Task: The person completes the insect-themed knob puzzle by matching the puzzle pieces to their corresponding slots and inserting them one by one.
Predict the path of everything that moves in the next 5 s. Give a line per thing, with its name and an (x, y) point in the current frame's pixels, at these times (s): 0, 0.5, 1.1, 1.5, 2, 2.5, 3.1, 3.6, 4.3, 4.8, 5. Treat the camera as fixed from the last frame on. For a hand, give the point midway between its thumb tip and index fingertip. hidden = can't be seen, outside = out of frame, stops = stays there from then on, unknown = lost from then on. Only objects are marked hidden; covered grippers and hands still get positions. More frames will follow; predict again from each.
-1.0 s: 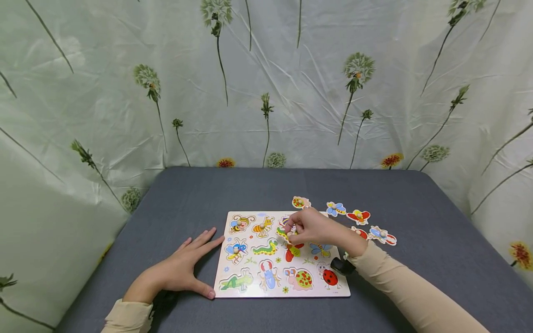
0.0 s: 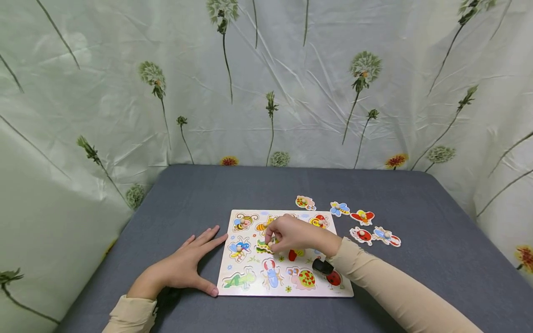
right hand: (268, 249) (266, 252) (267, 252) (266, 252) (268, 251) (285, 236) (316, 222) (341, 214) (362, 214) (361, 217) (360, 218)

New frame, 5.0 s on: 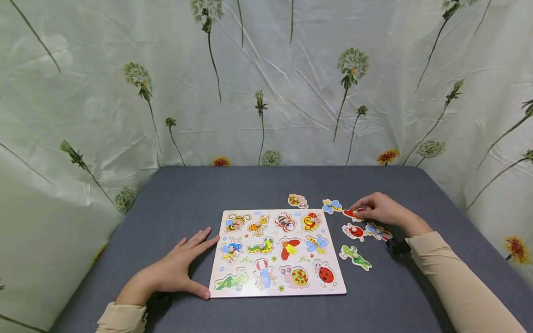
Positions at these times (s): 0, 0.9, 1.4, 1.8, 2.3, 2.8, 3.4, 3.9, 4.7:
red-winged firefly puzzle piece: (353, 215) (359, 211) (359, 211) (360, 210) (355, 209) (342, 211) (330, 216) (317, 226) (301, 239)
right hand: (352, 215) (360, 212) (360, 210) (359, 210) (355, 209) (342, 210) (330, 215) (318, 225) (299, 239)

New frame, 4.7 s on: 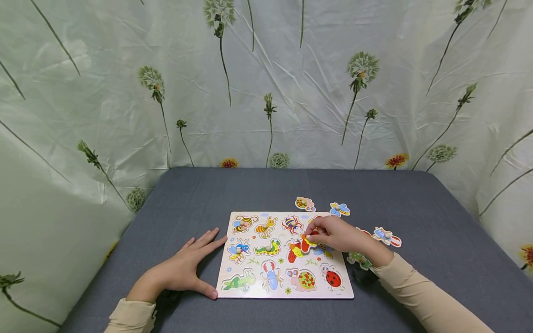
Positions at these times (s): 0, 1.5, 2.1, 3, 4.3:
red-winged firefly puzzle piece: (308, 241) (296, 250) stops
right hand: (306, 241) (294, 252) (295, 252) (306, 240) (334, 210)

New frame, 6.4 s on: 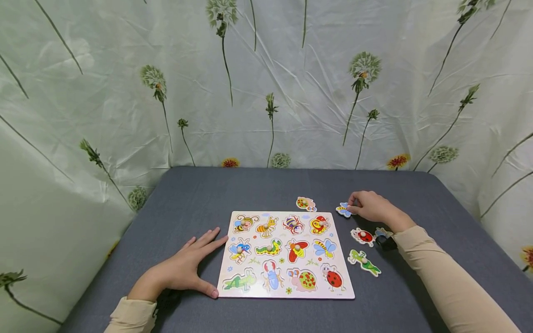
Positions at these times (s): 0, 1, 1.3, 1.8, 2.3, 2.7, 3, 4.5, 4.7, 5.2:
blue butterfly puzzle piece: (345, 210) (345, 210) (344, 211) (341, 218) (335, 228) (329, 236) (326, 243) (323, 248) stops
right hand: (347, 211) (346, 212) (346, 212) (343, 220) (336, 230) (331, 237) (328, 242) (325, 253) stops

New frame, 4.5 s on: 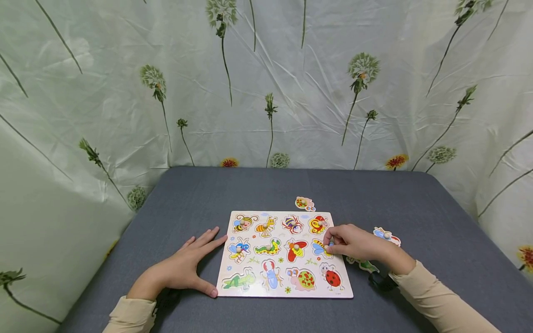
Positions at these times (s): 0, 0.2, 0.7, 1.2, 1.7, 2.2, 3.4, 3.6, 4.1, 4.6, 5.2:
right hand: (324, 252) (324, 252) (324, 252) (323, 252) (327, 245) (343, 238) (361, 262) (361, 263) (360, 264) (362, 259) (363, 259)

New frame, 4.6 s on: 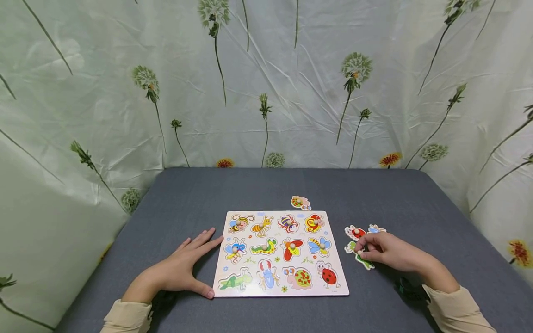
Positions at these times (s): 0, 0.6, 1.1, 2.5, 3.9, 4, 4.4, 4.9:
green mantis puzzle piece: (359, 255) (362, 256) (359, 257) (358, 254) (307, 253) (302, 254) (289, 258) (276, 263)
right hand: (358, 257) (359, 256) (360, 258) (360, 255) (307, 256) (303, 257) (289, 260) (275, 265)

